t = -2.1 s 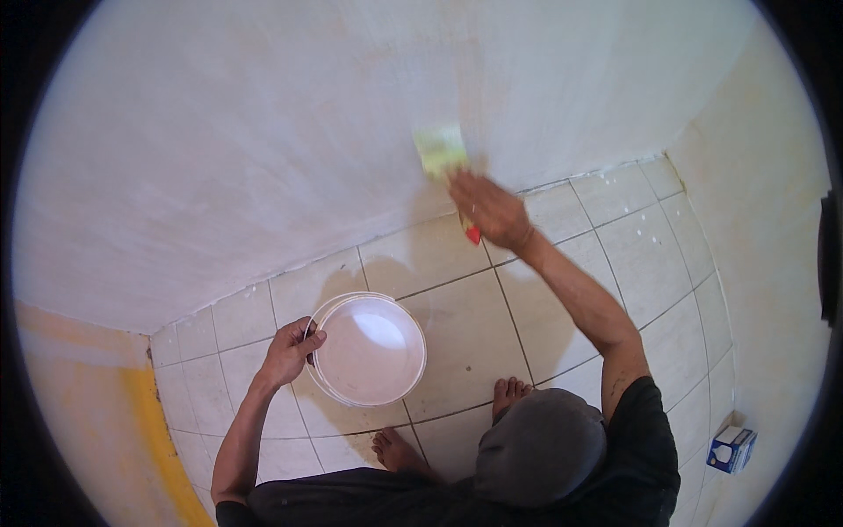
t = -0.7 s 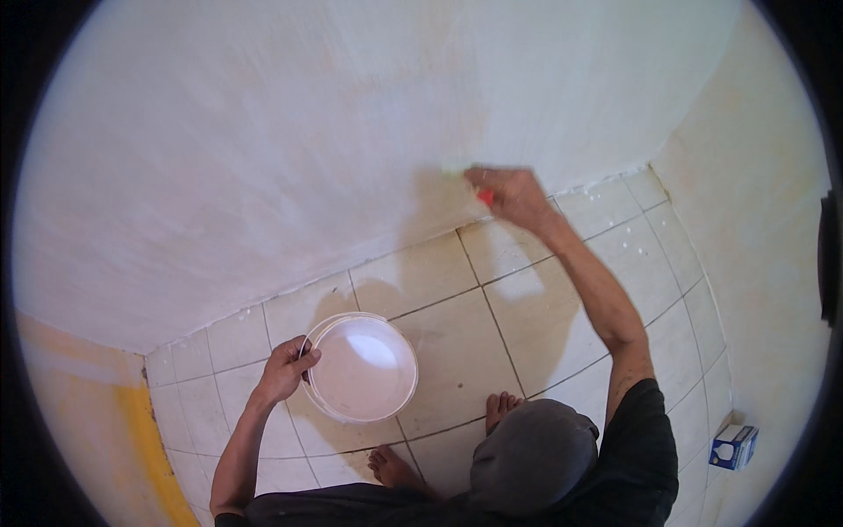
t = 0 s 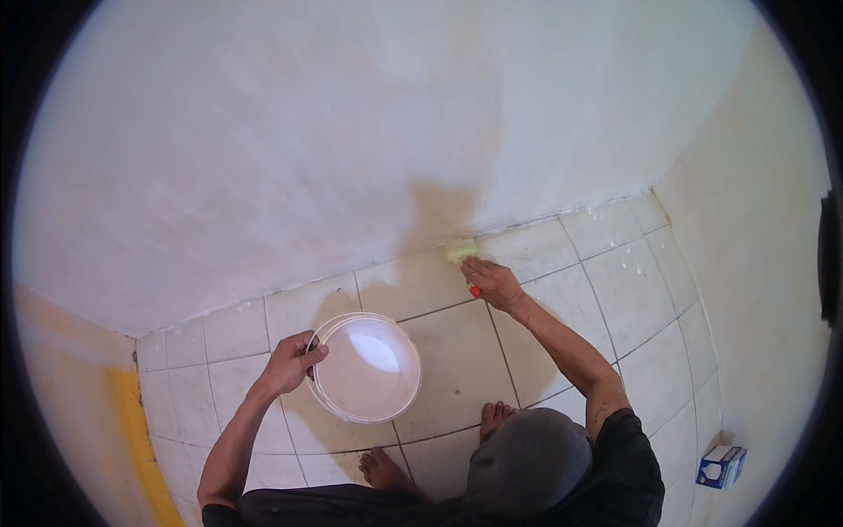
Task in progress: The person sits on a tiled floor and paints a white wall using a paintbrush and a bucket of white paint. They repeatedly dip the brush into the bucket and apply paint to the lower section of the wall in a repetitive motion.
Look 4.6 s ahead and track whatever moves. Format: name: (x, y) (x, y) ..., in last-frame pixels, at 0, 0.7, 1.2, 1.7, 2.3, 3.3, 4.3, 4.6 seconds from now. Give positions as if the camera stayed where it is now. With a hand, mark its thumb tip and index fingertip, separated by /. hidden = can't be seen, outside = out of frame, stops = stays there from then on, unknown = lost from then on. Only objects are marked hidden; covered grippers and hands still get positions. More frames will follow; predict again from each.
paintbrush with red-tipped handle: (466, 265) (414, 311) (378, 348) (381, 351) (389, 345) (382, 342) (382, 346) (377, 364)
left hand: (326, 348)/(317, 359) (329, 346)/(318, 357) (339, 348)/(335, 350) (346, 341)/(342, 338) (342, 336)/(332, 337) (336, 341)/(328, 344) (328, 344)/(318, 354) (327, 342)/(318, 351)
right hand: (471, 280)/(461, 263) (421, 324)/(413, 302) (376, 356)/(392, 346) (372, 357)/(388, 339) (386, 354)/(395, 343) (380, 353)/(381, 339) (382, 356)/(387, 344) (382, 372)/(386, 357)

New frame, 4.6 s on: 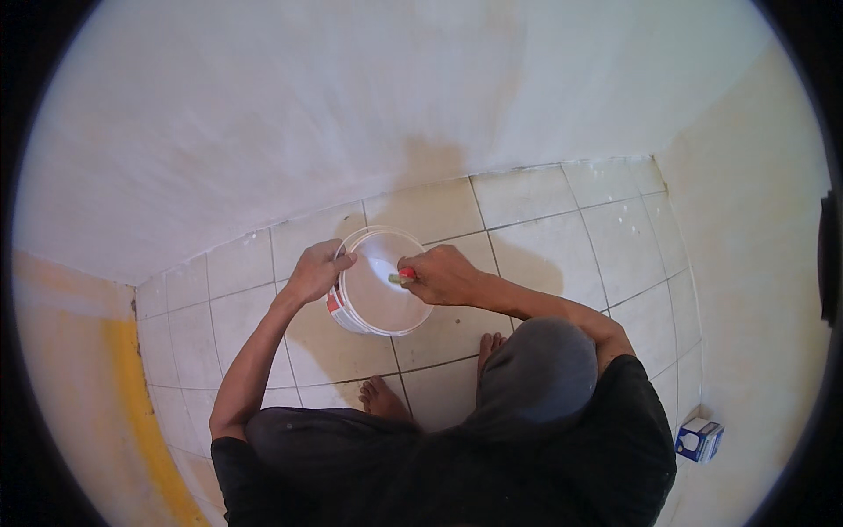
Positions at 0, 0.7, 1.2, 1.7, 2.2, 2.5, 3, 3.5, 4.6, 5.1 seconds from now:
paintbrush with red-tipped handle: (400, 277) (422, 262) (501, 178) (523, 104) (499, 149) (549, 58) (491, 167) (527, 96) (414, 216) (407, 256)
left hand: (352, 257)/(341, 268) (348, 256)/(337, 269) (335, 263)/(324, 274) (335, 263)/(323, 275) (337, 263)/(326, 275) (339, 264)/(329, 274) (342, 265)/(332, 276) (347, 262)/(336, 273) (357, 258)/(347, 261) (379, 245)/(360, 251)
right hand: (405, 283)/(409, 271) (427, 267)/(430, 258) (507, 184)/(500, 170) (531, 133)/(525, 114) (506, 162)/(498, 146) (552, 84)/(549, 62) (496, 178)/(487, 164) (535, 122)/(529, 101) (422, 222)/(419, 204) (407, 258)/(412, 250)

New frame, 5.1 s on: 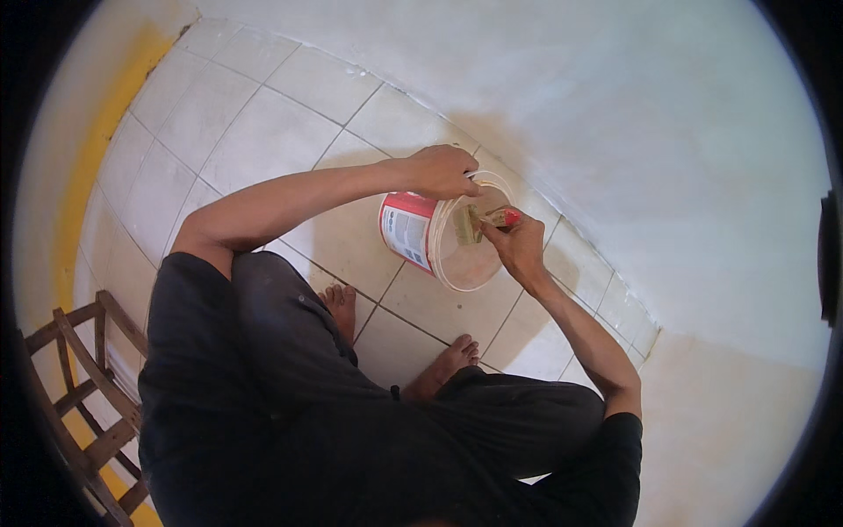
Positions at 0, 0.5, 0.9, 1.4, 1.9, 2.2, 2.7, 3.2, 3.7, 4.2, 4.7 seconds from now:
paintbrush with red-tipped handle: (482, 223) (484, 224) (480, 223) (494, 213) (469, 242) (503, 212) (487, 239) (630, 166) hidden (630, 136) hidden
white paint bucket with red label: (445, 235) (452, 232) (456, 224) (454, 224) (449, 224) (464, 223) stops
left hand: (479, 194)/(454, 181) (489, 200)/(467, 187) (470, 191)/(452, 184) (472, 187)/(457, 182) (469, 188)/(458, 185) (473, 185)/(451, 185) (473, 186)/(454, 184) (462, 186)/(449, 187) stops
right hand: (482, 225)/(489, 222) (480, 229)/(495, 223) (473, 235)/(482, 222) (479, 220)/(493, 218) (464, 239)/(481, 238) (493, 222)/(504, 217) (482, 248)/(492, 238) (632, 166)/(632, 167) unknown

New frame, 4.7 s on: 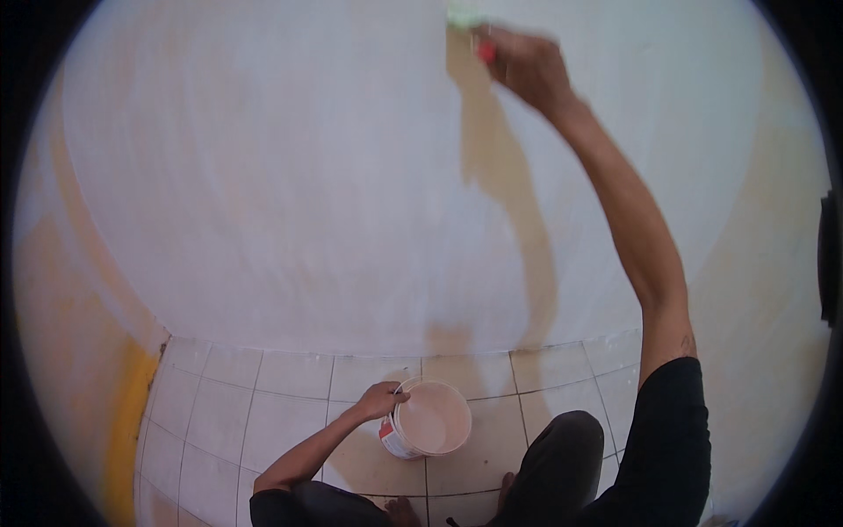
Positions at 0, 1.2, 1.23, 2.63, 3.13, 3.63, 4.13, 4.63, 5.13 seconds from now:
paintbrush with red-tipped handle: (472, 30) (436, 178) (434, 144) (458, 364) (429, 405) (438, 396) (438, 428) (435, 397) (444, 393)
right hand: (478, 59)/(475, 44) (449, 187)/(450, 180) (449, 149)/(451, 142) (458, 361)/(466, 353) (425, 410)/(434, 402) (435, 404)/(442, 396) (433, 425)/(437, 413) (434, 404)/(436, 393) (437, 401)/(446, 392)

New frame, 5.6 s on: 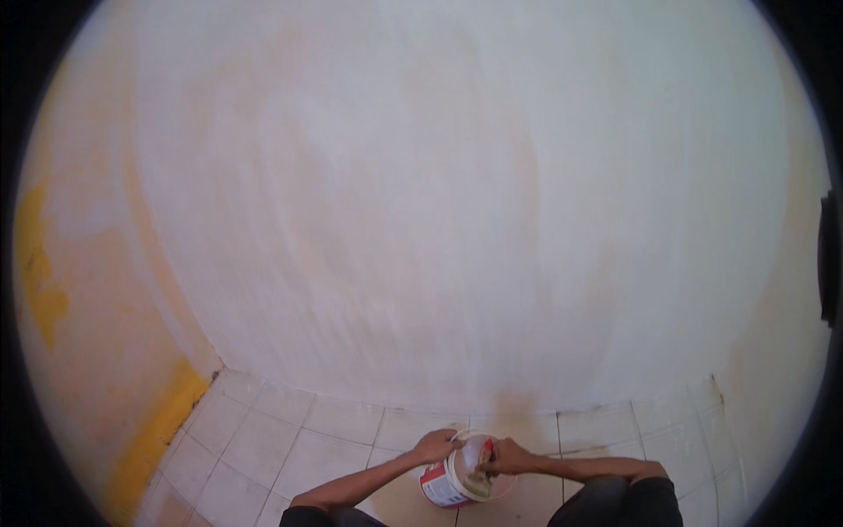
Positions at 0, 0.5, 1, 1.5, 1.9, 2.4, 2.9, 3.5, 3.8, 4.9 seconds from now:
paintbrush with red-tipped handle: (482, 469) (486, 450) (503, 452) (486, 466) (530, 408) (563, 198) (541, 346) (543, 271) (539, 287) (512, 418)
right hand: (472, 466)/(484, 461) (485, 455)/(489, 448) (492, 451)/(500, 443) (483, 464)/(490, 460) (530, 406)/(535, 401) (571, 208)/(569, 195) (548, 356)/(541, 345) (548, 292)/(539, 279) (549, 287)/(548, 283) (509, 417)/(517, 411)

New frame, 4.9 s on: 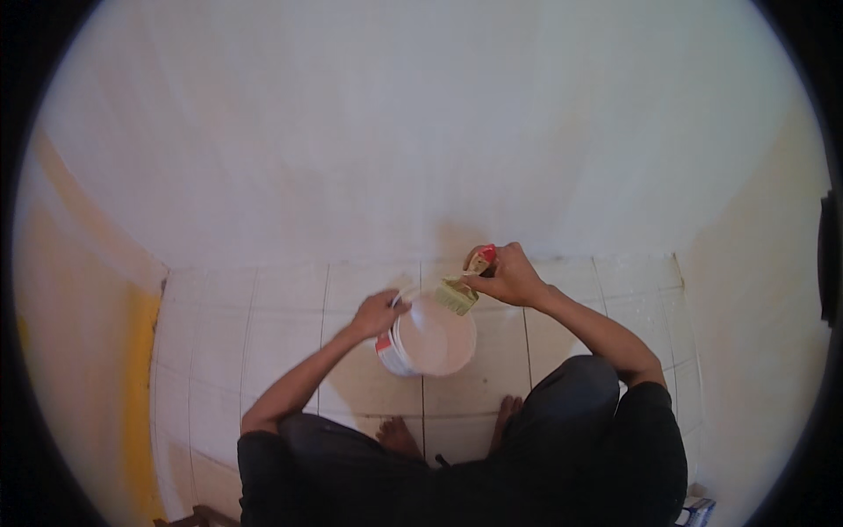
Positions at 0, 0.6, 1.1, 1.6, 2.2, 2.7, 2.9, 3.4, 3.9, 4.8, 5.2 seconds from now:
paintbrush with red-tipped handle: (468, 279) (439, 320) (438, 315) (441, 340) (444, 352) (436, 339) (448, 346) (549, 141) (541, 119) (552, 145) (536, 90)
left hand: (407, 305)/(400, 306) (415, 305)/(400, 311) (415, 306)/(401, 311) (410, 309)/(401, 308) (409, 312)/(401, 311) (407, 313)/(394, 318) (408, 314)/(394, 319) (405, 314)/(396, 319) (402, 315)/(391, 321) stops
right hand: (465, 279)/(474, 271) (435, 323)/(446, 313) (435, 321)/(443, 310) (436, 349)/(444, 337) (434, 353)/(445, 336) (440, 346)/(442, 332) (448, 344)/(457, 332) (560, 147)/(560, 138) (548, 150)/(540, 129) (560, 171)/(553, 152) (550, 100)/(548, 89)

